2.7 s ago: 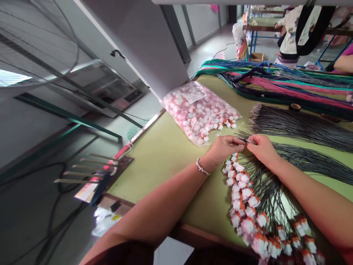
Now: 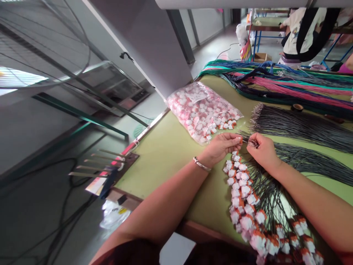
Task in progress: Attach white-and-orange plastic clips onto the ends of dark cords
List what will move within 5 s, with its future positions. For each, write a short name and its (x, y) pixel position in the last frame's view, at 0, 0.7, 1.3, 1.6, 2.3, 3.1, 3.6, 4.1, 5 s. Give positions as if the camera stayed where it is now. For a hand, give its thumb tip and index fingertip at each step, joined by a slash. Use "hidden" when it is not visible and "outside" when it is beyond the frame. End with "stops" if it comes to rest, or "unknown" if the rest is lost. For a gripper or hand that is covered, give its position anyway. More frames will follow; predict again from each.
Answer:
bunch of dark cords: (252, 144) (252, 143) (251, 143) (253, 139) (254, 138) (253, 144) (251, 145) (252, 142) (256, 134)
white-and-orange plastic clip: (239, 141) (242, 143) (243, 144) (242, 146) (235, 155) (235, 155) (235, 155) (235, 155) hidden
white-and-orange plastic clip: hidden hidden hidden hidden hidden (238, 141) (240, 141) (242, 143) (241, 155)
left hand: (243, 140)/(242, 140) (246, 143)/(243, 141) (246, 144)/(244, 142) (247, 149)/(247, 147) (224, 130)/(228, 128) (240, 140)/(240, 138) (242, 141)/(241, 139) (244, 142)/(241, 140) (244, 157)/(245, 156)
right hand: (249, 146)/(250, 145) (248, 146)/(249, 146) (247, 146)/(247, 146) (248, 141)/(250, 143) (247, 139)/(247, 142) (249, 145)/(248, 145) (247, 146)/(247, 146) (248, 144)/(248, 145) (249, 137)/(251, 139)

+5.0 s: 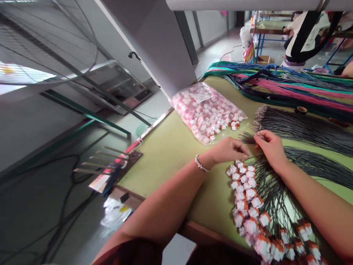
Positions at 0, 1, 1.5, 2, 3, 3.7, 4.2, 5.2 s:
bunch of dark cords: (260, 135) (253, 144) (260, 141) (257, 142) (255, 143) (255, 142) (255, 142) (257, 138)
white-and-orange plastic clip: hidden (238, 149) (239, 147) (243, 142) (246, 144) (247, 145) (247, 146) hidden
left hand: (248, 158)/(249, 158) (243, 139)/(245, 139) (243, 137)/(245, 136) (244, 140)/(245, 140) (248, 144)/(246, 142) (250, 146)/(248, 144) (250, 149)/(248, 146) (236, 133)/(239, 134)
right hand: (253, 139)/(254, 141) (249, 148)/(250, 150) (251, 142)/(251, 146) (251, 145)/(250, 149) (252, 147)/(251, 147) (253, 146)/(251, 147) (253, 146)/(252, 148) (256, 142)/(258, 144)

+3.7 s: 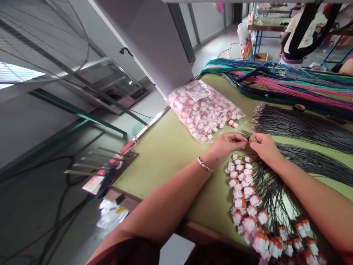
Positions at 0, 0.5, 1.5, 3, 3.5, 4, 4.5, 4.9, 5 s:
white-and-orange plastic clip: hidden hidden (233, 124) (245, 144) (247, 142) (247, 142) (248, 144) (251, 168) hidden
left hand: (248, 144)/(247, 142) (248, 148)/(247, 144) (234, 131)/(237, 132) (249, 145)/(249, 142) (251, 145)/(249, 142) (250, 146)/(248, 142) (251, 147)/(250, 144) (251, 163)/(254, 165) (245, 151)/(248, 153)
right hand: (251, 144)/(250, 145) (251, 144)/(250, 146) (255, 140)/(256, 142) (253, 143)/(254, 145) (253, 143)/(254, 143) (252, 145)/(252, 146) (252, 145)/(252, 146) (252, 136)/(250, 138) (252, 138)/(249, 140)

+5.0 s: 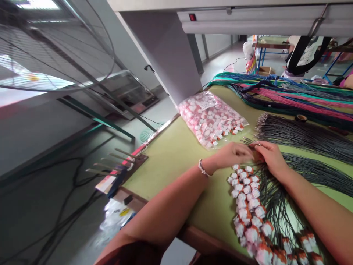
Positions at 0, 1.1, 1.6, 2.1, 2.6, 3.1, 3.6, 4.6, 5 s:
white-and-orange plastic clip: hidden hidden (237, 134) (247, 146) (247, 148) (249, 150) (248, 149) hidden hidden
left hand: (248, 158)/(251, 160) (231, 135)/(233, 134) (238, 138)/(240, 135) (247, 146)/(248, 144) (249, 147)/(247, 146) (251, 148)/(247, 148) (251, 147)/(247, 148) (240, 135)/(241, 133) (243, 141)/(246, 142)
right hand: (255, 146)/(252, 147) (254, 148)/(255, 151) (255, 149)/(256, 152) (255, 149)/(257, 152) (255, 151)/(256, 153) (253, 153)/(253, 154) (254, 152)/(254, 154) (256, 146)/(256, 146) (256, 147)/(258, 148)

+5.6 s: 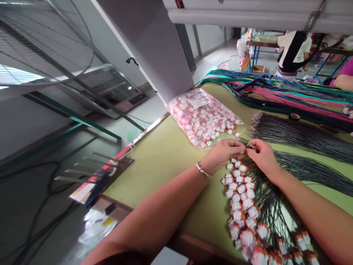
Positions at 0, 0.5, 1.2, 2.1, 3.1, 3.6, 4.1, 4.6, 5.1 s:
white-and-orange plastic clip: (237, 134) (237, 134) (237, 134) (237, 134) (237, 132) (248, 148) (245, 149) stops
left hand: (247, 149)/(245, 150) (241, 145)/(243, 145) (245, 148)/(243, 149) (247, 149)/(244, 149) (238, 135)/(240, 132) (249, 150)/(248, 153) (248, 148)/(247, 151) (242, 146)/(245, 143) (245, 148)/(243, 145)

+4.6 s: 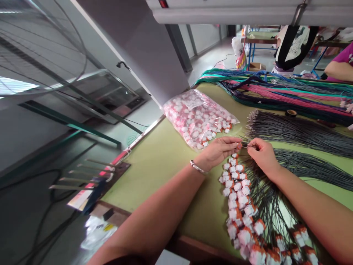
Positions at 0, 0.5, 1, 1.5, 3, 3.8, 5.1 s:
left hand: (238, 146)/(241, 142) (241, 148)/(240, 145) (244, 147)/(241, 146) (245, 147)/(242, 148) (239, 144)/(241, 140) (240, 145)/(241, 143) (244, 148)/(240, 147)

